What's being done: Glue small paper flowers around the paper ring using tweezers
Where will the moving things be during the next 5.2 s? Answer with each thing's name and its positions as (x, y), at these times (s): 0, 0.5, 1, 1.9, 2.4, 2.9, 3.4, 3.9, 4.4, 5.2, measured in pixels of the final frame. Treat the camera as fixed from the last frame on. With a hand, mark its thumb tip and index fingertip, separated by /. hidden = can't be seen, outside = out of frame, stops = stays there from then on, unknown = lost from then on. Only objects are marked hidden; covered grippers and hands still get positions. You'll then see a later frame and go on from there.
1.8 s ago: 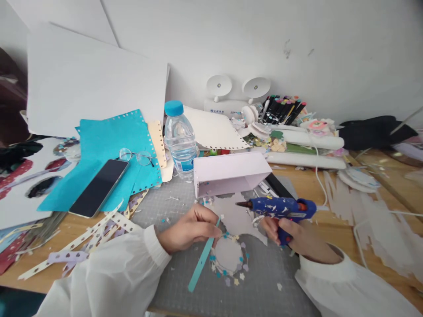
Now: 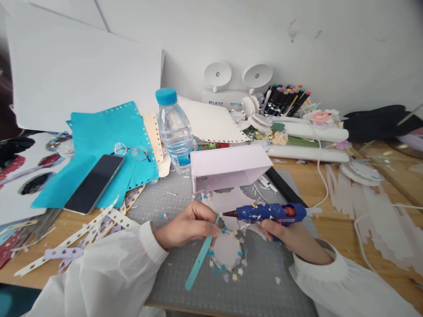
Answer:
blue hot glue gun: (272, 214) (276, 210) (279, 206) (330, 198) (352, 194) stops
teal tweezers: (202, 255) (202, 255) (201, 253) (200, 253) (202, 251) (208, 252) (231, 259) (270, 206) (262, 215) (263, 215)
small white paper flower: (221, 214) (219, 212) (217, 208) (215, 209) (217, 208) (217, 204) (227, 210) (238, 217) (232, 230) (232, 231)
left hand: (220, 233)/(200, 240) (219, 229)/(201, 240) (217, 227)/(194, 234) (216, 226)/(192, 232) (216, 227)/(191, 233) (219, 220)/(195, 235) (220, 205)/(199, 228) (226, 231)/(214, 240) (228, 238)/(214, 247) (228, 235)/(212, 244)

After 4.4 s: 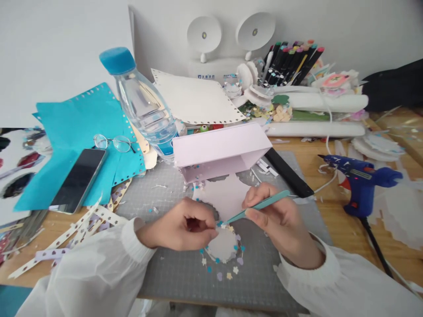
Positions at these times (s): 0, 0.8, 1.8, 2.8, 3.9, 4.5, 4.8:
teal tweezers: (256, 208) (257, 209) (254, 208) (251, 208) (254, 207) (259, 194) (259, 191)
right hand: (248, 209)/(253, 209) (248, 210)/(252, 210) (248, 209)/(251, 207) (245, 208)/(248, 209) (244, 209)/(247, 209) (258, 192)/(262, 190) (257, 190)/(268, 191)

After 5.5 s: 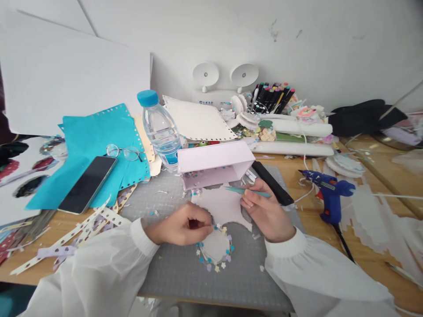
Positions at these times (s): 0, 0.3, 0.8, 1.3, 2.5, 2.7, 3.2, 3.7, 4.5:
teal tweezers: (247, 192) (249, 193) (239, 208) (237, 207) (236, 210) (237, 211) (237, 212) (251, 200) (247, 192)
left hand: (212, 232)/(195, 235) (213, 228)/(196, 236) (207, 202)/(210, 204) (210, 204)/(209, 206) (206, 206)/(209, 203) (207, 207)/(208, 206) (206, 204)/(207, 205) (193, 187)/(194, 189) (188, 186)/(186, 204)
right hand: (247, 193)/(257, 194) (248, 193)/(258, 194) (236, 212)/(246, 208) (233, 211)/(244, 208) (234, 215)/(244, 211) (232, 217)/(242, 213) (231, 217)/(242, 217) (246, 198)/(255, 200) (238, 187)/(244, 193)

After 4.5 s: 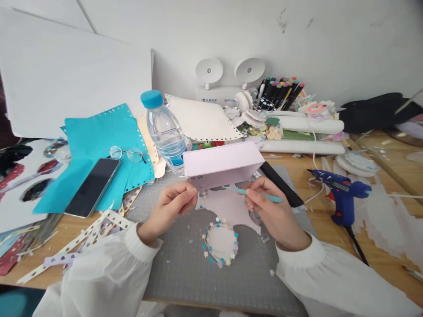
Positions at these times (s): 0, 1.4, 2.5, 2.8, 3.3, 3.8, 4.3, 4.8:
teal tweezers: (256, 195) (249, 218) (223, 217) (234, 208) (224, 217) (231, 212) (242, 209) (243, 210)
small blue paper flower: hidden hidden (201, 208) (201, 208) (201, 208) (205, 208) (210, 209) (210, 209)
left hand: (195, 189)/(193, 207) (186, 202)/(184, 212) (190, 196)/(194, 207) (191, 197)/(195, 207) (192, 192)/(200, 199) (193, 193)/(200, 200) (209, 212)/(213, 213) (209, 210)/(212, 216)
right hand: (247, 190)/(253, 195) (241, 217)/(248, 217) (219, 217)/(220, 225) (229, 209)/(239, 212) (220, 218)/(225, 225) (226, 211)/(235, 217) (240, 207)/(253, 208) (239, 209)/(252, 210)

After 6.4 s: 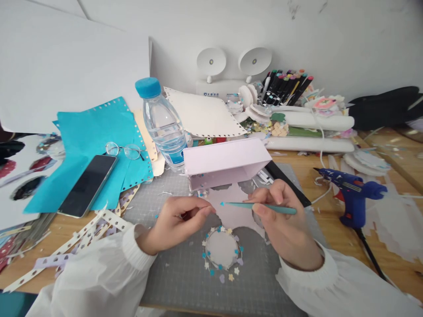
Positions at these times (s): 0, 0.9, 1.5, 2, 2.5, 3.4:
blue hot glue gun: (353, 189) (353, 189) (353, 189) (380, 190) (281, 222) (283, 217)
teal tweezers: (261, 207) (206, 237) (185, 246) (188, 249) (193, 255) (194, 264)
small blue paper flower: (222, 203) (192, 190) (202, 199) (207, 205) (214, 211) (217, 221)
left hand: (210, 208)/(213, 215) (201, 202)/(192, 233) (203, 212)/(194, 242) (206, 222)/(197, 248) (212, 230)/(200, 256) (215, 239)/(196, 269)
right hand: (257, 204)/(277, 208) (215, 241)/(205, 242) unknown

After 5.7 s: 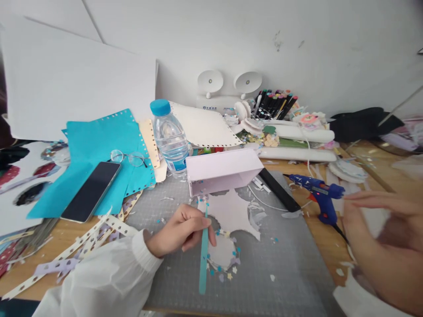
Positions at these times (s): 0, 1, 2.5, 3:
teal tweezers: (204, 249) (268, 203) (258, 218) (257, 218)
small blue paper flower: (207, 198) (232, 203) (222, 227) (222, 227)
left hand: (213, 220)/(212, 249) (214, 231)/(207, 248) (219, 232)/(210, 244) (219, 233)/(211, 245)

